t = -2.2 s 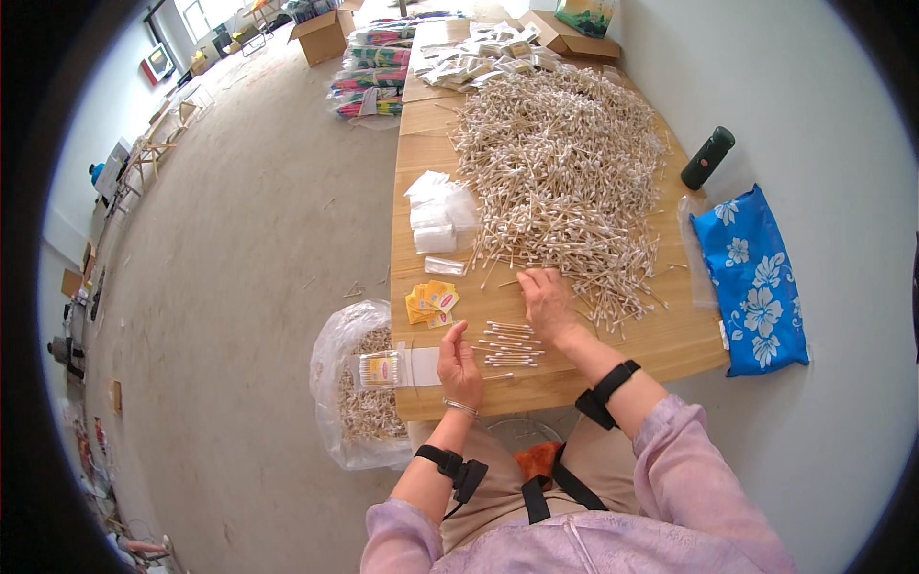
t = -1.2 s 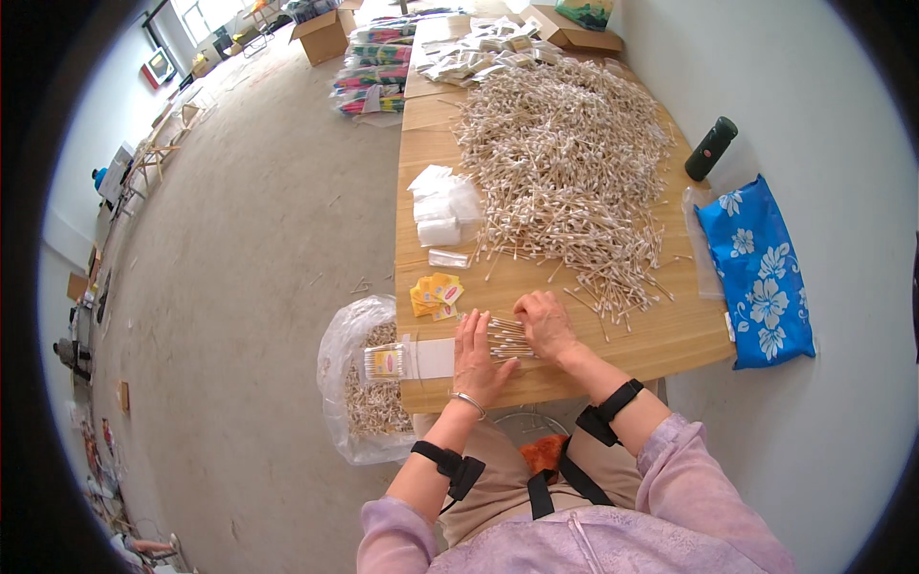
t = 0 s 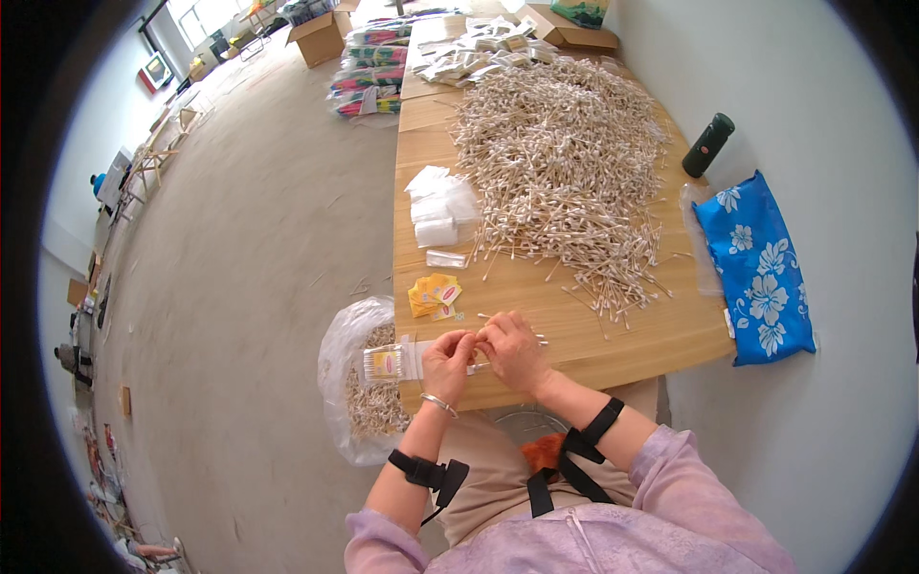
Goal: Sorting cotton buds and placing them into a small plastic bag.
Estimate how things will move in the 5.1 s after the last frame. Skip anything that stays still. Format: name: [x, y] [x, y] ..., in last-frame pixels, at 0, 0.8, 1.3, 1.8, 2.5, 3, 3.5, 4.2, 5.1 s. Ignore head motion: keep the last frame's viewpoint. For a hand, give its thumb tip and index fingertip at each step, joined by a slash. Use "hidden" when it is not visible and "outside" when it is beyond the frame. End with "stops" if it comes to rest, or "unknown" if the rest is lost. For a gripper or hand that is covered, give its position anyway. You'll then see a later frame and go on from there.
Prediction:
bunch of cotton buds: [495, 344] [513, 337] [510, 337] [496, 337] [495, 337] [494, 337] [494, 338] [497, 336] [505, 343]
left hand: [468, 335]/[471, 333] [435, 377]/[417, 356] [496, 362]/[484, 349] [498, 352]/[484, 344] [479, 327]/[479, 321] [479, 320]/[481, 320] [482, 319]/[483, 320] [489, 329]/[491, 322] [495, 378]/[486, 352]
right hand: [483, 346]/[483, 340] [558, 339]/[558, 324] [543, 337]/[541, 319] [513, 332]/[514, 326] [508, 336]/[509, 330] [501, 336]/[505, 328] [499, 332]/[503, 332] [505, 335]/[505, 344] [521, 376]/[528, 368]

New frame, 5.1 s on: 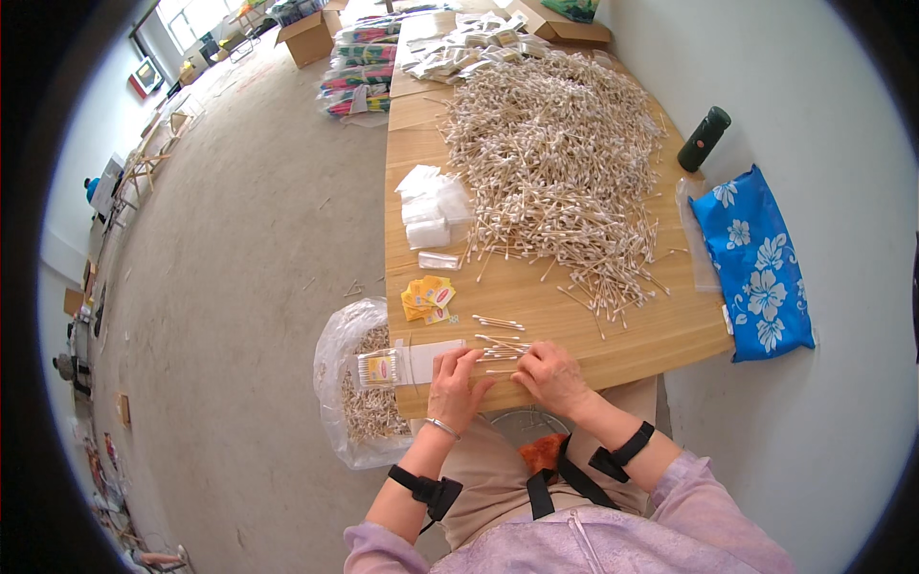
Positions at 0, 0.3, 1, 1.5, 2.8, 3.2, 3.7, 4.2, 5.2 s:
left hand: [490, 381]/[481, 355] [502, 365]/[485, 317] [473, 339]/[462, 317] [457, 335]/[454, 316] unknown
right hand: [516, 379]/[524, 371] [534, 350]/[544, 329] [504, 349]/[512, 308] [494, 389]/[494, 338] [517, 341]/[517, 337] [515, 340]/[516, 334] [516, 338]/[515, 334] [499, 350]/[504, 338] [498, 343]/[498, 356]

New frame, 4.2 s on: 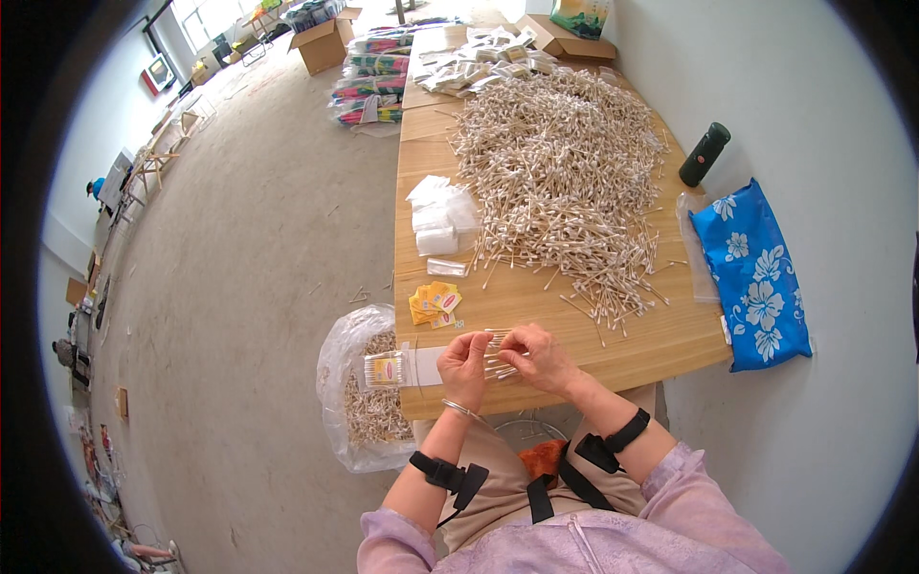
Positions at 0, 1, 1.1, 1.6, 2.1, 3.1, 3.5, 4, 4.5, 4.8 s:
left hand: [481, 335]/[487, 334] [494, 338]/[499, 335] [496, 338]/[500, 333] [493, 343]/[497, 339] [495, 382]/[476, 337] [473, 338]/[465, 314] [468, 336]/[466, 315] stops
right hand: [503, 355]/[507, 344] [501, 347]/[501, 360] [503, 346]/[502, 360] [507, 353]/[504, 360] [519, 378]/[521, 360] [522, 344]/[532, 308] [497, 363]/[508, 318] [498, 368]/[508, 322] [515, 332]/[519, 303] [503, 336]/[497, 317]

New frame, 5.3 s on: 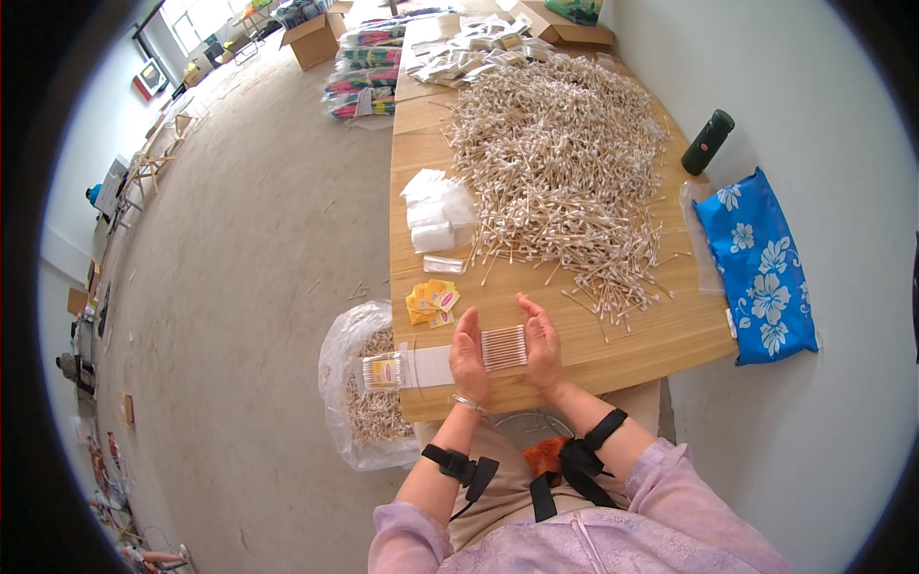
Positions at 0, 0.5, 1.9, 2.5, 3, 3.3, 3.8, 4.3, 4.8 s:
left hand: [458, 333]/[467, 311] [457, 337]/[467, 316] [508, 401]/[496, 365] [510, 389]/[495, 356] [509, 381]/[493, 348] [509, 380]/[494, 345] [506, 372]/[491, 340] [500, 365]/[488, 337] [481, 344]/[476, 329]
right hand: [530, 319]/[519, 302] [514, 331]/[507, 307] [492, 389]/[505, 330] [496, 390]/[505, 328] [499, 382]/[504, 328] [498, 383]/[504, 329] [500, 380]/[503, 329] [495, 382]/[504, 328] [486, 390]/[503, 329]

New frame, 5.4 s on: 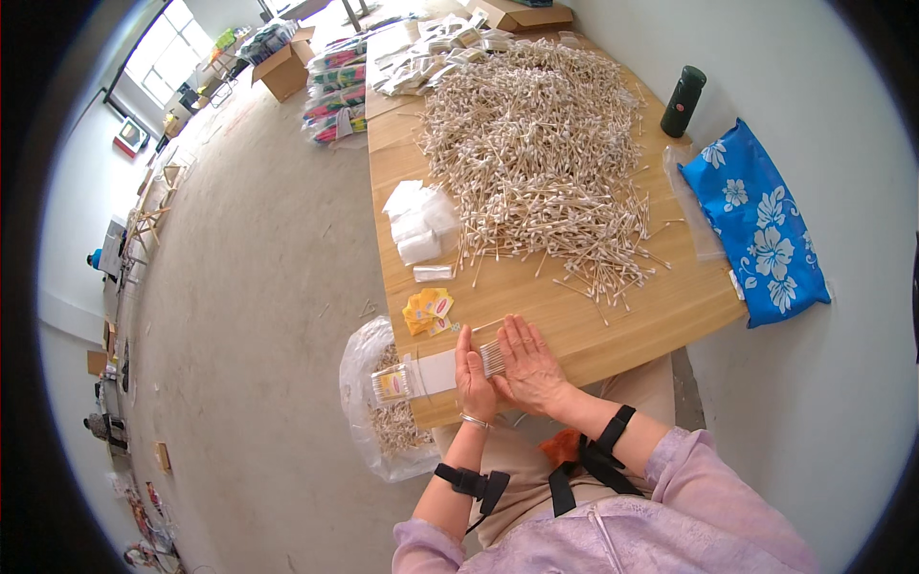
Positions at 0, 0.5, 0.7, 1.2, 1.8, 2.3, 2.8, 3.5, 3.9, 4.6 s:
bunch of cotton buds: [495, 357] [468, 365] [462, 366] [458, 368] [441, 374] [438, 374] [434, 374] [420, 379] [411, 382] [405, 381]
left hand: [479, 349]/[471, 330] [460, 362]/[451, 334] [452, 369]/[445, 338] [453, 369]/[450, 340] [438, 368]/[430, 341] [432, 367]/[419, 342] [388, 375]/[374, 359] [386, 373]/[389, 359] [369, 371]/[384, 354] [384, 367]/[395, 353]
right hand: [493, 382]/[503, 331] [467, 388]/[476, 341] [463, 389]/[472, 340] [461, 394]/[468, 346] [443, 400]/[449, 354] stops

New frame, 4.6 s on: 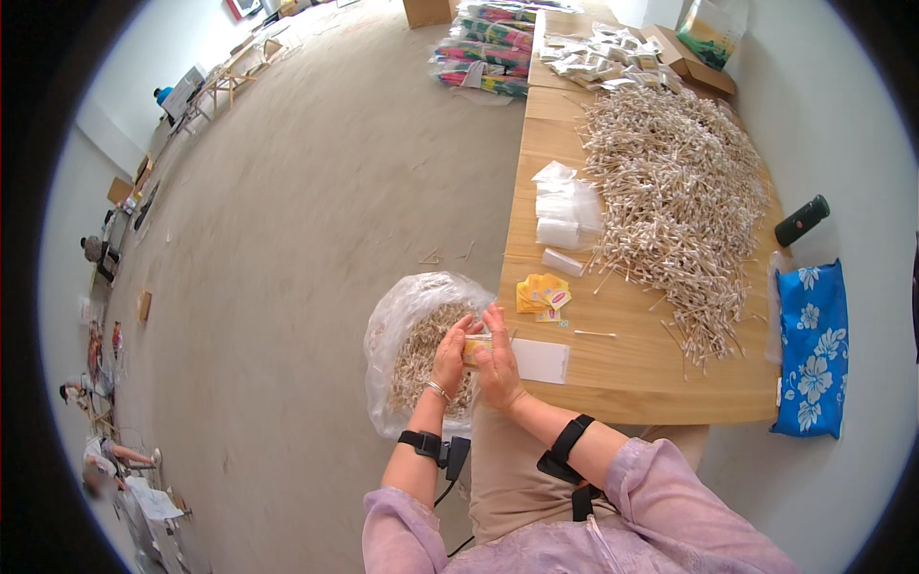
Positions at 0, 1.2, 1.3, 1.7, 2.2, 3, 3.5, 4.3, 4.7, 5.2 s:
small bunch of loose cotton buds: hidden hidden hidden [690, 320] [620, 357] stops
left hand: [460, 327]/[472, 317] [590, 366]/[595, 354] [590, 366]/[594, 355] [592, 364]/[596, 355] [592, 365]/[595, 353] [588, 364]/[588, 354] [582, 326]/[582, 319] [556, 309]/[555, 307] [579, 315]/[573, 310] [607, 296]/[601, 290]
right hand: [481, 347]/[491, 311] [623, 338]/[630, 312] [646, 330]/[655, 307] [649, 334]/[659, 311] [606, 360]/[604, 346] [622, 355]/[624, 342] [634, 358]/[638, 342] stops

